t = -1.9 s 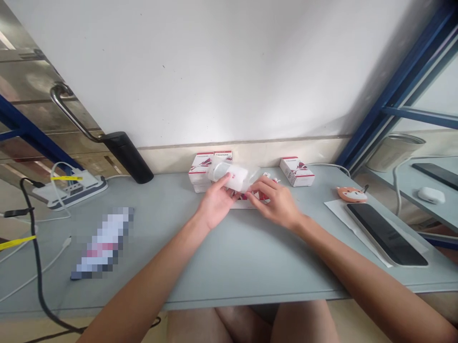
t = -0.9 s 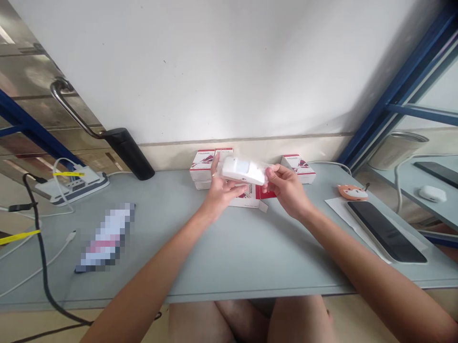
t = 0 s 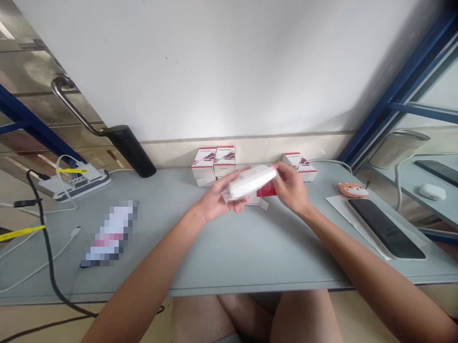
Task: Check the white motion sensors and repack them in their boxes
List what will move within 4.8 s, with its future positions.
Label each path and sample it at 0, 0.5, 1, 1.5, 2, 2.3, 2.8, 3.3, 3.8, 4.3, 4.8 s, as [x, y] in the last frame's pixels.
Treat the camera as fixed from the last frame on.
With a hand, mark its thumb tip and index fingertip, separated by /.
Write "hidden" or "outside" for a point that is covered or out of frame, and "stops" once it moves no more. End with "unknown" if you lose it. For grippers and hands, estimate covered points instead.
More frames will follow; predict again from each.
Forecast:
white motion sensor in clear plastic bag: [250, 182] [254, 167] [246, 177] [288, 145] [284, 152] [281, 155] [266, 155] [242, 155] [245, 161] [250, 169] [253, 174]
red and white detector box: [251, 199] [251, 199] [251, 199] [252, 193] [254, 174] [235, 161] [244, 176] [245, 189] [253, 195] stops
left hand: [241, 170]/[255, 173] [245, 168]/[246, 173] [228, 157]/[241, 165] [256, 202]/[256, 181] [250, 187]/[237, 160] [240, 177]/[222, 155] [250, 188]/[238, 164] [249, 185]/[231, 166] [254, 192]/[232, 165] [256, 194]/[234, 165] [257, 196]/[236, 165]
right hand: [268, 168]/[269, 179] [273, 165]/[279, 180] [248, 200]/[250, 168] [288, 157]/[295, 138] [282, 171]/[301, 150] [284, 173]/[295, 161] [261, 178]/[272, 169] [260, 180]/[249, 161] [255, 186]/[255, 179] [259, 189]/[260, 171] [271, 180]/[264, 163]

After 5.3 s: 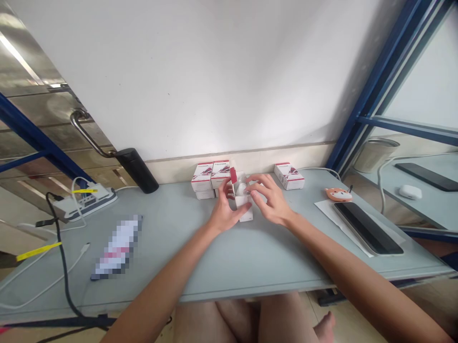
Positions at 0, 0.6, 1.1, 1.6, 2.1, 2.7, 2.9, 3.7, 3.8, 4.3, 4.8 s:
left hand: [250, 204]/[231, 179] [251, 205]/[232, 179] [248, 203]/[234, 178] [246, 203]/[239, 179] [244, 203]/[237, 181] [244, 202]/[234, 180] [246, 203]/[235, 179] [254, 215]/[236, 182] [254, 214]/[239, 181] [250, 211]/[242, 181] [242, 204]/[234, 179]
right hand: [253, 193]/[245, 195] [255, 193]/[246, 195] [250, 196]/[241, 190] [251, 195]/[240, 188] [253, 196]/[249, 179] [253, 194]/[247, 181] [252, 195]/[248, 177] [259, 194]/[252, 173] [259, 194]/[251, 176] [255, 192]/[249, 180] [256, 203]/[245, 195]

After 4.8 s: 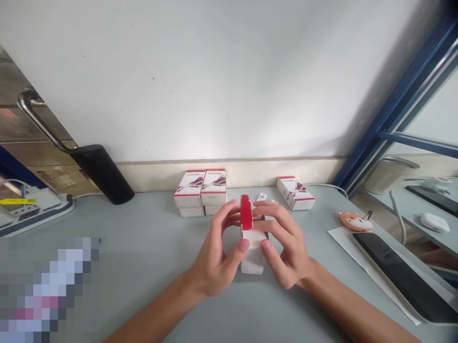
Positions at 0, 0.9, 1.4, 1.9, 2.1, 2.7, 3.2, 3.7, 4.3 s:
red and white detector box: [253, 247] [242, 247] [242, 254] [251, 253] [253, 254] [249, 254] [248, 258] [249, 255] [258, 246]
small white bracket connector: [274, 202] [274, 202] [274, 202] [281, 193] [284, 189] [292, 179] [266, 225] [263, 224] [259, 223]
left hand: [244, 242]/[235, 204] [225, 210]/[244, 198] [237, 232]/[243, 204] [239, 243]/[249, 209] [235, 241]/[244, 207] [233, 240]/[248, 216] [237, 245]/[253, 218] [236, 243]/[248, 203] [236, 242]/[242, 207]
right hand: [266, 242]/[250, 230] [244, 270]/[229, 232] [260, 249]/[244, 233] [280, 203]/[272, 198] [272, 205]/[267, 196] [293, 192]/[292, 183] [268, 224]/[263, 225] [254, 222]/[253, 203] [283, 188]/[268, 188]

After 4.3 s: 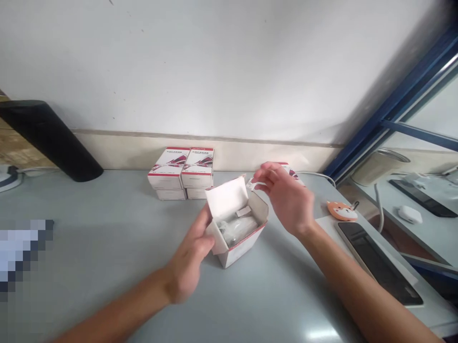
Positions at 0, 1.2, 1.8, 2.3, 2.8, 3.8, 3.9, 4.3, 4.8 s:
red and white detector box: [240, 237] hidden [227, 246] [228, 244] [231, 242] [239, 253] [240, 253] [235, 252] [234, 255]
white mounting bracket plate: [251, 185] [232, 222] [224, 228] [228, 232] [230, 227] hidden hidden hidden hidden
right hand: [274, 173]/[258, 173] [243, 232]/[236, 229] [242, 230]/[227, 223] [248, 237]/[228, 225] [256, 234]/[240, 224] [237, 254]/[234, 230] [241, 251]/[238, 228] [241, 247]/[253, 197] [241, 260]/[250, 243]

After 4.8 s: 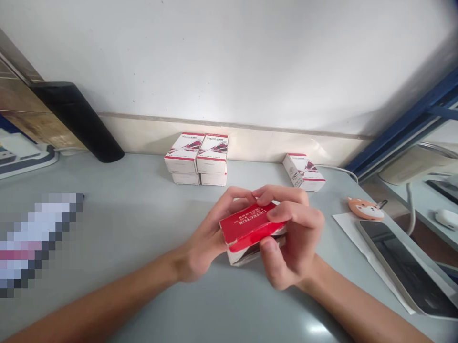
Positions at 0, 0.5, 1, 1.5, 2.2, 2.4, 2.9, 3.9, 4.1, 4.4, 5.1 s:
red and white detector box: [252, 235] [252, 234] [259, 222] [259, 221] [259, 224] [258, 223] [257, 223] [257, 224] [248, 216] [233, 200] [233, 187]
left hand: [254, 235]/[259, 205] [254, 235]/[260, 205] [260, 245]/[253, 190] [256, 239]/[266, 211] [255, 237]/[267, 214] [255, 237]/[268, 216] [252, 234]/[263, 208] [248, 226]/[263, 221] [235, 204]/[234, 194] [221, 187]/[216, 180] [216, 185]/[213, 170]
right hand: [260, 241]/[272, 223] [268, 234]/[271, 224] [283, 210]/[287, 202] [281, 214]/[282, 207] [286, 204]/[279, 208] [286, 202]/[276, 206] [286, 200]/[276, 205] [270, 216]/[275, 220] [250, 210]/[252, 182] [237, 210]/[238, 177] [236, 205]/[247, 173]

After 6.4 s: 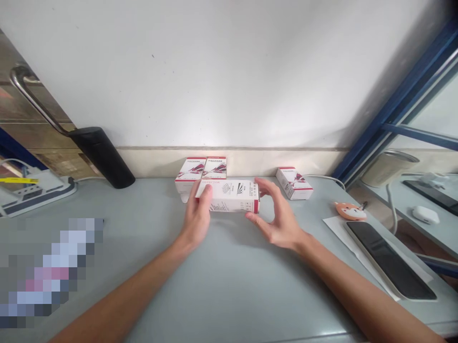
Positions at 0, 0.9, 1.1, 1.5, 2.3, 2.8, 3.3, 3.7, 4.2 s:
red and white detector box: [230, 196] [191, 167] [188, 162] [192, 162] stops
red and white detector box: [294, 184] [294, 184] [294, 184] [294, 184] [294, 169] [253, 198] [256, 202] [266, 208] [265, 222]
left hand: [211, 184]/[217, 182] [173, 176]/[187, 166] [182, 175]/[185, 165] [185, 172]/[190, 170] [227, 206]/[234, 206] [235, 201]/[225, 184] [242, 218]/[232, 189] [247, 226]/[242, 195] [244, 232]/[260, 238]
right hand: [247, 216]/[255, 183] [201, 182]/[183, 170] [202, 182]/[183, 167] [277, 175]/[273, 164] [292, 171]/[293, 169] [261, 189]/[248, 201] [264, 202]/[255, 184] [282, 193]/[273, 203] [258, 200]/[254, 199]

